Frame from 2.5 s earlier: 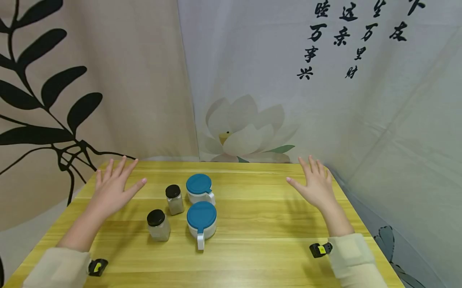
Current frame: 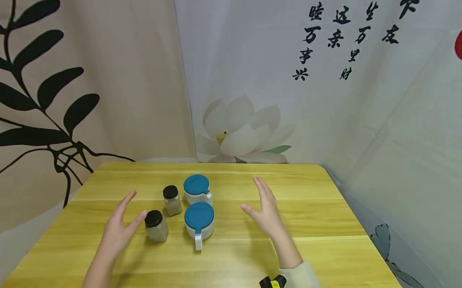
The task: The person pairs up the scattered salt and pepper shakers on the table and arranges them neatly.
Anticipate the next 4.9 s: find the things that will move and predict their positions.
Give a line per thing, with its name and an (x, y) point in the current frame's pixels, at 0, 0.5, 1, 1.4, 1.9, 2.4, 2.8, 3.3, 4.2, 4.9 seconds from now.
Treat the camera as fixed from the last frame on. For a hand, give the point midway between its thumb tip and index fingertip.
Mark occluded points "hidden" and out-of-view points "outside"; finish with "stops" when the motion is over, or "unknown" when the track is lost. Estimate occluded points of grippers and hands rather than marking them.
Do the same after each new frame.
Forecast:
left hand: (137, 199) (138, 205) (141, 208) (144, 211) (148, 214) (149, 215) stops
right hand: (243, 190) (231, 195) (221, 201) (213, 206) (207, 211) (201, 213) (199, 213) (198, 214) stops

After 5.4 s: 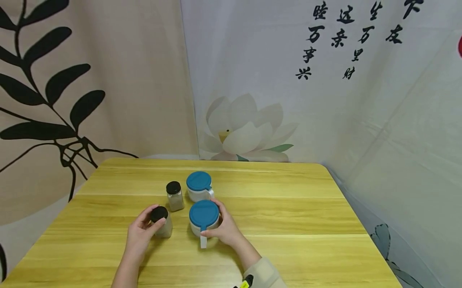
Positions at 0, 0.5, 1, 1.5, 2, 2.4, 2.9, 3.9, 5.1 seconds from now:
glass shaker with black lid: (162, 222) (166, 221) (172, 222) (178, 220) (186, 219) (193, 219) (201, 218) (222, 218) (239, 215)
white seasoning pot with blue lid: (204, 219) (207, 220) (213, 220) (220, 219) (226, 218) (232, 218) (242, 217) (261, 217) (280, 215)
left hand: (157, 211) (163, 212) (170, 212) (176, 211) (184, 210) (191, 210) (200, 210) (221, 208) (239, 206)
right hand: (202, 214) (205, 214) (210, 215) (218, 214) (224, 213) (230, 213) (240, 212) (259, 214) (279, 212)

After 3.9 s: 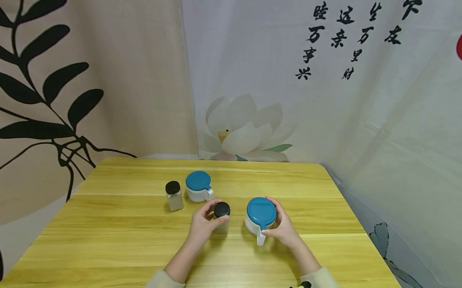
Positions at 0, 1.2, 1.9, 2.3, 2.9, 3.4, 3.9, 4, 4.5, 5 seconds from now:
glass shaker with black lid: (222, 218) (239, 215) (247, 216) (253, 217) (261, 218) (267, 219) (269, 218) (270, 219) stops
white seasoning pot with blue lid: (261, 217) (280, 215) (286, 216) (291, 217) (297, 218) (301, 219) stops
left hand: (221, 207) (239, 206) (248, 207) (254, 207) (262, 209) (268, 210) (270, 210) (272, 210) (274, 212) (275, 213)
right hand: (259, 213) (279, 212) (286, 213) (291, 213) (297, 214) (300, 215) stops

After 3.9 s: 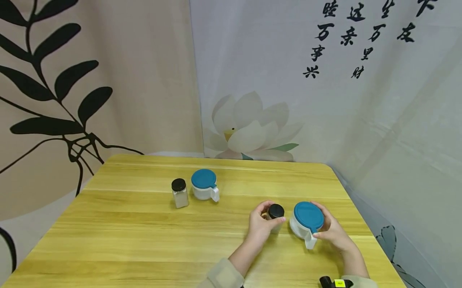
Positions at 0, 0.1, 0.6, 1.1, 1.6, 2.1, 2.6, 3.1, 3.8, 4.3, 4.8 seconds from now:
right hand: (306, 217) (306, 216) (306, 217) (306, 218) (306, 217) (306, 217) (306, 217) (307, 215) (309, 213) (311, 209) (314, 208)

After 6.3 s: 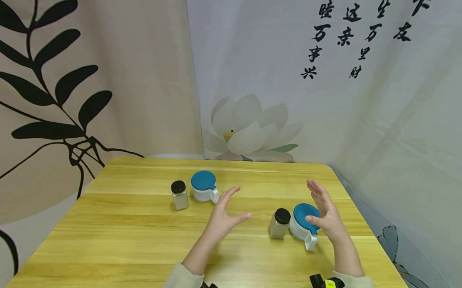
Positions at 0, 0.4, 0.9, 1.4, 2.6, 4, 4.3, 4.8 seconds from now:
left hand: (241, 199) (231, 197) (214, 190) (196, 183) (172, 179) (175, 182) stops
right hand: (303, 197) (297, 193) (282, 191) (267, 188) (233, 183) (216, 183) (214, 181) (210, 180)

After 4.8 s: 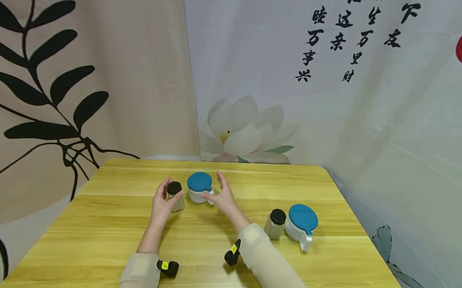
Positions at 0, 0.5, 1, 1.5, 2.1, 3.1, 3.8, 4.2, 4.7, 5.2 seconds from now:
white seasoning pot with blue lid: (200, 187) (200, 187) (199, 187) (199, 187) (199, 187) (200, 188) (202, 188) (206, 187) (210, 188) (214, 191)

